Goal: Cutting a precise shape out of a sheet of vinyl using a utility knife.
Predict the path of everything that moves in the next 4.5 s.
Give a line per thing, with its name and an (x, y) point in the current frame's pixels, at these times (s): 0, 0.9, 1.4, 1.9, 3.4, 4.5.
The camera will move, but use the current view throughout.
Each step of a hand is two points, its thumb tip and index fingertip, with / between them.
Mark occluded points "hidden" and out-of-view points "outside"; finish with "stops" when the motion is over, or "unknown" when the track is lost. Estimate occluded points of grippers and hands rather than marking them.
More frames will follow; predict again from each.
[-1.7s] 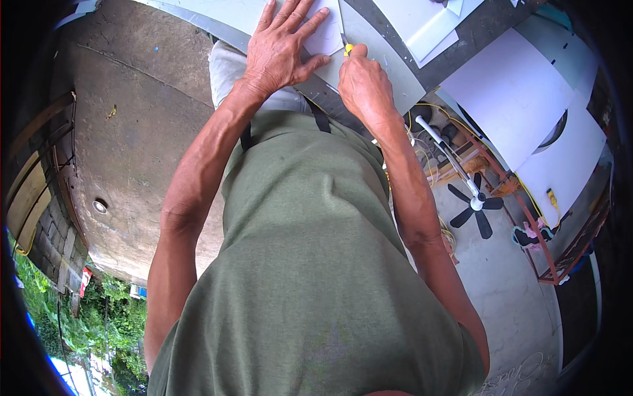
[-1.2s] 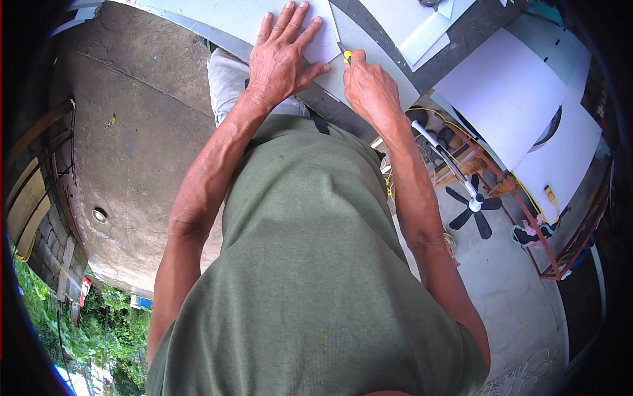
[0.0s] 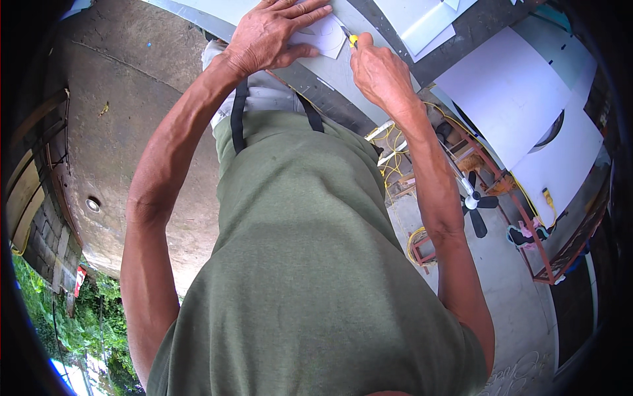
yellow and black utility knife: (353, 41) (352, 45) (352, 47) (354, 39) (351, 48) (366, 40)
small white vinyl sheet: (320, 34) (321, 32) (321, 31) (317, 30) (318, 32) (333, 43)
left hand: (311, 54)/(329, 5) (310, 54)/(330, 5) (312, 54)/(329, 4) (321, 53)/(332, 17) (322, 52)/(332, 19) (326, 61)/(327, 27)
right hand: (353, 54)/(366, 55) (349, 57)/(364, 60) (348, 61)/(361, 64) (356, 54)/(369, 52) (345, 61)/(361, 65) (369, 51)/(381, 47)

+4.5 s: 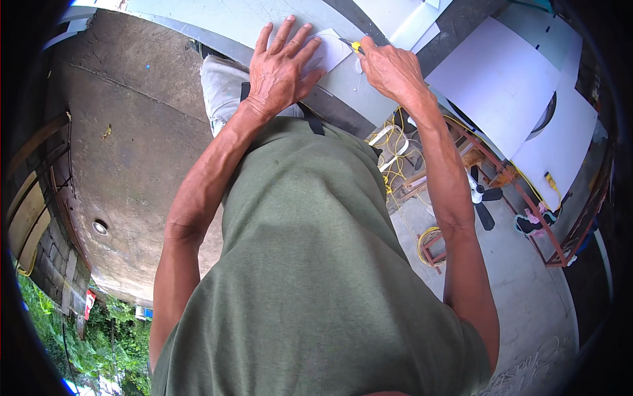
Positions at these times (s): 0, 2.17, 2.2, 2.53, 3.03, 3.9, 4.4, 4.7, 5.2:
yellow and black utility knife: (356, 47) (352, 58) (353, 59) (349, 60) (349, 62) (347, 70) (364, 44) (363, 49) (357, 50)
left hand: (320, 70)/(319, 38) (325, 75)/(335, 44) (326, 76)/(335, 44) unknown
right hand: (360, 57)/(370, 52) (355, 70)/(366, 69) (354, 70)/(366, 69) (347, 72)/(361, 73) (345, 75)/(358, 76) (341, 80)/(354, 84) (367, 54)/(379, 49) (364, 58)/(375, 57) (356, 60)/(368, 63)

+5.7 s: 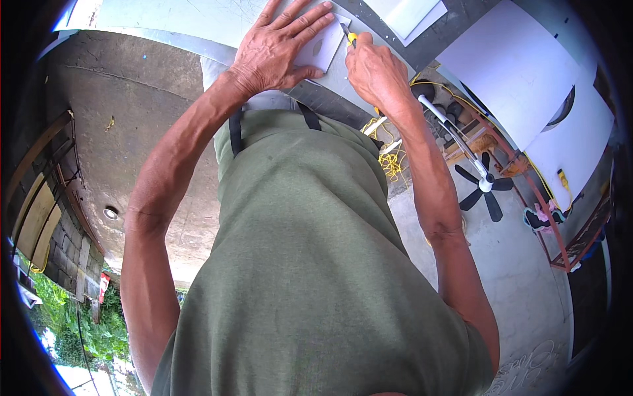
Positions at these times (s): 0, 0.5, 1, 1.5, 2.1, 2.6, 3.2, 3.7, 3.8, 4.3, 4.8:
yellow and black utility knife: (352, 39) (350, 42) (348, 45) (351, 40) (355, 36) (354, 42) (354, 43) (355, 45) (355, 45) (356, 48) (356, 52)
left hand: (319, 76)/(332, 13) (317, 75)/(332, 13) (326, 77)/(341, 16) (332, 71)/(331, 12) (335, 81)/(334, 21) stops
right hand: (349, 54)/(364, 55) (345, 52)/(360, 59) (342, 54)/(354, 63) (351, 51)/(364, 52) (354, 48)/(368, 46) (352, 53)/(368, 54) (352, 52)/(368, 53) (353, 56)/(368, 57) (353, 57)/(368, 58) (353, 60)/(368, 62) (352, 63)/(367, 64)

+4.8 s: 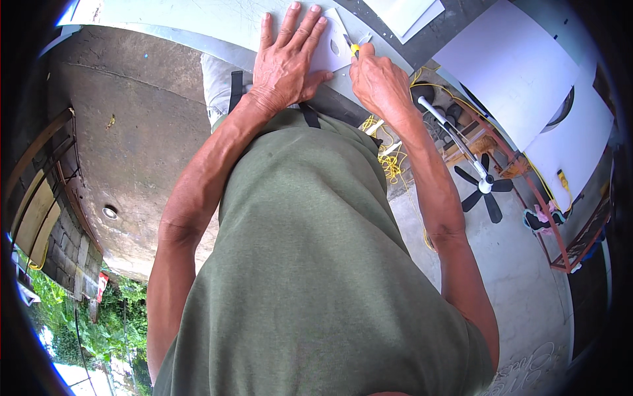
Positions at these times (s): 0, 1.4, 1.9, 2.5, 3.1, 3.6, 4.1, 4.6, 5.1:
yellow and black utility knife: (355, 49) (353, 46) (354, 49) (355, 52) (356, 56) (358, 58) (358, 63) stops
left hand: (332, 74)/(331, 19) (328, 86)/(335, 25) unknown
right hand: (351, 61)/(366, 62) (357, 58)/(369, 51) (358, 59)/(370, 57) (359, 63)/(370, 61) (359, 67)/(371, 66) (359, 68)/(373, 68) (356, 74)/(371, 75) (354, 79)/(367, 81) (357, 75)/(371, 77)

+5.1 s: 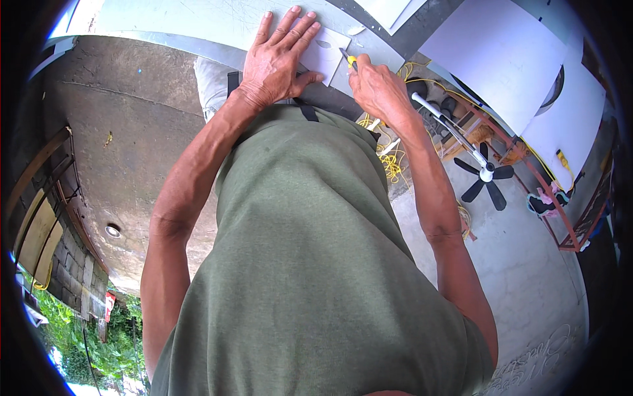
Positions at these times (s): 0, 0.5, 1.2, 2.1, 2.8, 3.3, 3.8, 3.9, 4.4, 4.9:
small white vinyl sheet: (321, 53) (326, 55) (328, 55) (328, 55) (330, 53) hidden hidden hidden (330, 54) (330, 63)
right hand: (350, 71)/(364, 73) (360, 62)/(372, 58) (357, 67)/(368, 69) (354, 73)/(366, 76) (351, 73)/(364, 75) (347, 73)/(361, 77) (348, 73)/(360, 80) (347, 73)/(359, 80) (355, 72)/(367, 74) (361, 65)/(372, 62)

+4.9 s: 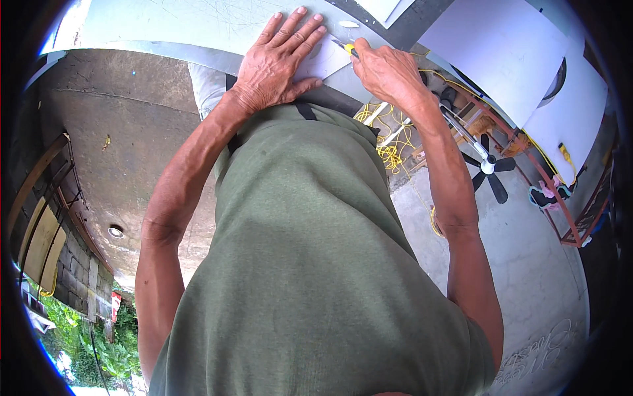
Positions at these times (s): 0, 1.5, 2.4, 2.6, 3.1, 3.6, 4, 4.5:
yellow and black utility knife: (350, 49) (348, 58) (347, 64) (347, 62) (354, 44) (349, 48) (348, 51) (346, 55)
right hand: (356, 60)/(367, 56) (347, 69)/(362, 70) (343, 74)/(359, 77) (345, 72)/(360, 74) (353, 55)/(367, 51) (347, 59)/(361, 58) (344, 62)/(360, 65) (342, 62)/(356, 70)

